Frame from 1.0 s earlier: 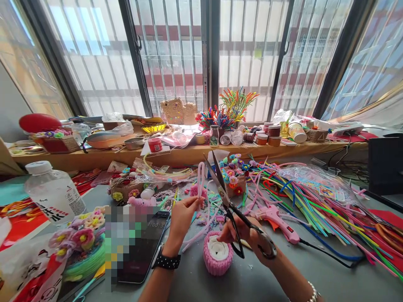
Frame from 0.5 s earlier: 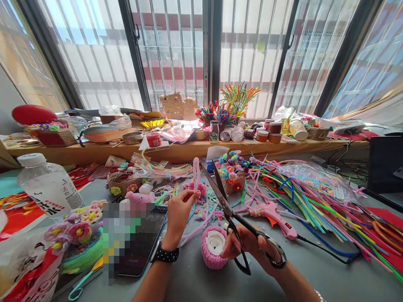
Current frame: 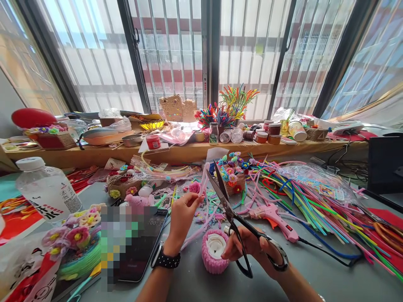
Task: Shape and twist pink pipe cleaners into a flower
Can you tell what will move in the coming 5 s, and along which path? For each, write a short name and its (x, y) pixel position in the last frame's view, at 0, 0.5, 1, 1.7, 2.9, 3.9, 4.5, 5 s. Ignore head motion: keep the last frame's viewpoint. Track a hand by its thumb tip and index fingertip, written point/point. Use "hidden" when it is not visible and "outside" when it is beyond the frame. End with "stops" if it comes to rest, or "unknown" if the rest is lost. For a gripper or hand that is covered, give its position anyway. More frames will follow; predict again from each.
large black-handled scissors: (232, 216) (245, 207) (241, 211) (245, 213) (305, 264) (302, 264) stops
light pink pipe cleaner: (204, 180) (221, 195) (218, 194) (220, 195) (202, 191) (217, 197) (226, 193) (204, 180)
left hand: (203, 197)/(202, 201) (214, 207)/(214, 210) (209, 204)/(210, 207) (211, 204)/(212, 209) (195, 202)/(194, 207) (207, 210)/(204, 212) (200, 219)/(202, 223) (185, 191)/(185, 191)
right hand: (261, 241)/(240, 255) (276, 236)/(249, 244) (264, 244)/(242, 243) (261, 245)/(249, 247) (336, 293)/(319, 279) (223, 191)/(222, 195) (232, 189)/(232, 194) (231, 190)/(230, 193)

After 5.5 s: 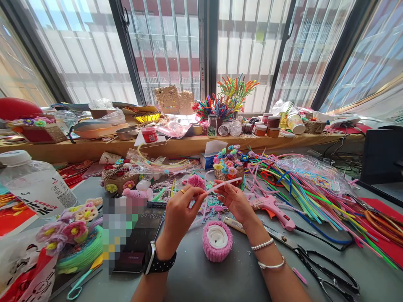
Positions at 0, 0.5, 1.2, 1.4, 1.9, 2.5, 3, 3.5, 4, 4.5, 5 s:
light pink pipe cleaner: (220, 185) (208, 173) (231, 182) (228, 190) (216, 171) (208, 185) (210, 195) (214, 205) (219, 204) (221, 175) (236, 180)
left hand: (205, 195)/(204, 196) (190, 187)/(190, 189) (211, 199)/(212, 201) (207, 197)/(208, 200) (204, 192)/(199, 186) (201, 187)/(196, 181) (203, 195)/(204, 190) (206, 203)/(207, 203) (211, 208)/(212, 210) (205, 189)/(205, 189) (217, 197)/(219, 195)
right hand: (225, 184)/(219, 183) (226, 183)/(223, 183) (236, 180)/(233, 180) (241, 177)/(239, 176) (228, 182)/(225, 184) (218, 191)/(215, 193) (217, 196)/(214, 198) (223, 206)/(222, 217) (225, 196)/(224, 200) (234, 183)/(240, 168) (220, 192)/(216, 191)

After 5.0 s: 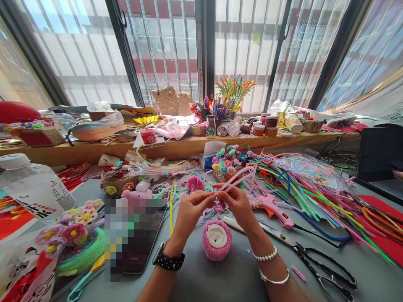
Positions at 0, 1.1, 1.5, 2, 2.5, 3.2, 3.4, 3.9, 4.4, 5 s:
left hand: (215, 197)/(218, 195) (211, 198)/(212, 195) (213, 199)/(216, 199) (211, 201)/(214, 202) (212, 204)/(212, 205) (215, 199)/(218, 199) (213, 197)/(217, 195) (213, 200)/(219, 198) (216, 200)/(220, 201) (210, 202)/(206, 202)

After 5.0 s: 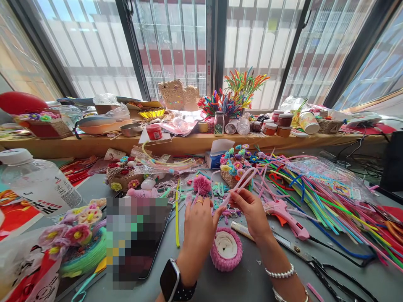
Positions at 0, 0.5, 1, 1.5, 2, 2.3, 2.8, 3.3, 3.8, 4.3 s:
light pink pipe cleaner: (242, 183) (241, 183) (241, 183) (240, 182) (239, 184) (243, 188) (242, 190) (243, 192) (244, 189) (245, 188)
left hand: (219, 206)/(213, 206) (203, 216)/(192, 218) (197, 213)/(187, 219) (208, 196)/(211, 195) (224, 209)/(230, 210) (225, 211)/(231, 216) (220, 205)/(225, 202) (222, 204)/(223, 204) stops
right hand: (232, 194)/(230, 194) (231, 194)/(230, 196) (230, 194)/(229, 195) (229, 196)/(227, 196) (228, 198)/(227, 198) (233, 194)/(231, 191) (246, 187)/(236, 188) (245, 188)/(242, 186) (237, 191)/(236, 188) (238, 190)/(237, 186)

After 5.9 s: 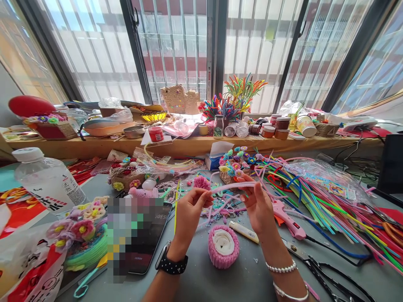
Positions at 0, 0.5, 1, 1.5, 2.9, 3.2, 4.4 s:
light pink pipe cleaner: (234, 186) (230, 191) (238, 187) (242, 189) (217, 191) (218, 196) (217, 196)
left hand: (210, 193)/(210, 196) (210, 193)/(210, 198) (212, 193)/(211, 197) (218, 197)/(218, 200) (211, 195)/(210, 183) (211, 196)/(213, 189) (213, 198)/(217, 198)
right hand: (257, 182)/(246, 175) (257, 183)/(251, 185) (242, 188)/(239, 180) (245, 188)/(241, 184) (227, 196)/(220, 195) (227, 198)/(220, 197) (218, 205)/(214, 187)

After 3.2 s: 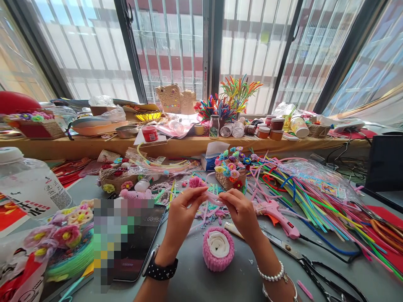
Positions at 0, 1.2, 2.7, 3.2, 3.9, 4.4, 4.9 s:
light pink pipe cleaner: (213, 197) (212, 197) (214, 195) (214, 195) (220, 202) (208, 193) (204, 189)
left hand: (206, 197)/(208, 190) (208, 200)/(212, 199) (205, 196)/(206, 194) (208, 198)/(209, 191) (218, 207)/(218, 209) (209, 199)/(208, 201) (207, 196)/(206, 197)
right hand: (222, 200)/(215, 199) (213, 206)/(209, 188) (219, 199)/(216, 199) (221, 198)/(217, 199) (222, 199)/(215, 200) (231, 190)/(228, 191) (227, 201)/(223, 202)

